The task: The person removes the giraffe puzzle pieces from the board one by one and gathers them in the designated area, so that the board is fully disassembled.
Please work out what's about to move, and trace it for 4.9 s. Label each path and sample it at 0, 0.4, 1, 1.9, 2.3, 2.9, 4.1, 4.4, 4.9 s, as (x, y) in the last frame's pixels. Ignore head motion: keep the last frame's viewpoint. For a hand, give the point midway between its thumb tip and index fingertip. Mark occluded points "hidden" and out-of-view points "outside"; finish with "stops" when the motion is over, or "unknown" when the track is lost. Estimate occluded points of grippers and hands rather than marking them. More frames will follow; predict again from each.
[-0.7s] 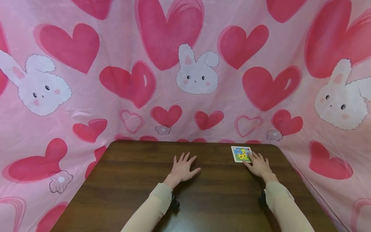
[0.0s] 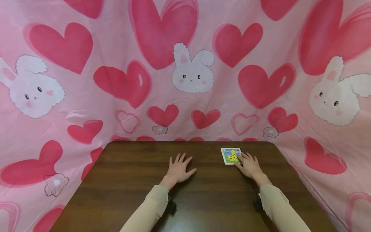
giraffe puzzle board: (232, 156) (223, 158) (210, 162) (197, 166) (190, 167) (178, 170) (168, 170) stops
left hand: (194, 165) (195, 166) (198, 167) (190, 169) (184, 171) unknown
right hand: (237, 161) (227, 164) (214, 169) (200, 172) (194, 174) (182, 179) (174, 181) stops

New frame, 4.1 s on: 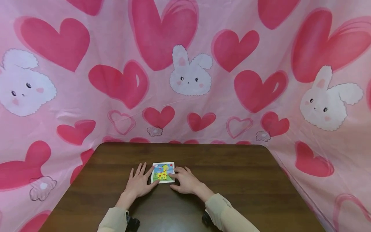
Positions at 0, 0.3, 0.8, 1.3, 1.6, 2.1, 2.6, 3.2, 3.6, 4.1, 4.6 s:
right hand: (169, 183) (167, 184) (167, 184) (165, 184) (164, 185) (165, 177) (159, 171) (154, 171) stops

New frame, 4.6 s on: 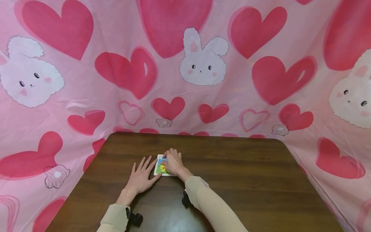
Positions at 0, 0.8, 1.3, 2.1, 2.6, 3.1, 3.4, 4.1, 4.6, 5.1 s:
blue and white puzzle piece: (162, 159) (162, 159) (162, 159) (161, 159) (162, 158) (162, 159) (162, 159) (163, 158) (165, 154) (181, 147)
right hand: (161, 162) (161, 162) (160, 162) (159, 161) (158, 161) (159, 160) (160, 160) (161, 159) (164, 155) (181, 147)

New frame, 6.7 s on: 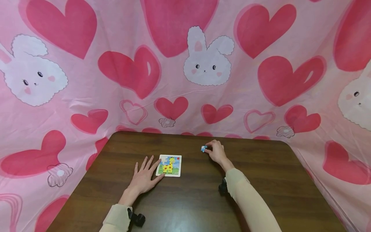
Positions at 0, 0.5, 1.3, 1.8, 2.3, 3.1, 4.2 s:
right hand: (205, 149) (205, 150) (184, 153) (172, 159) (167, 162) stops

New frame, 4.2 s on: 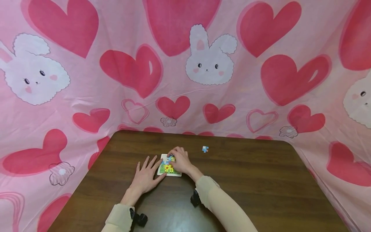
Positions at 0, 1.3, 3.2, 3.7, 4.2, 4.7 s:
blue and yellow puzzle piece: (171, 159) (173, 158) hidden (232, 150) stops

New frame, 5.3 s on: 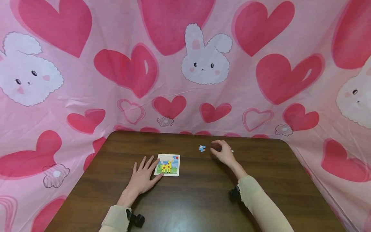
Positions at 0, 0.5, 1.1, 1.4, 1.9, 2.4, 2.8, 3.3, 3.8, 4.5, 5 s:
right hand: (212, 147) (192, 154) (175, 162) (172, 164) (171, 164) (171, 161) stops

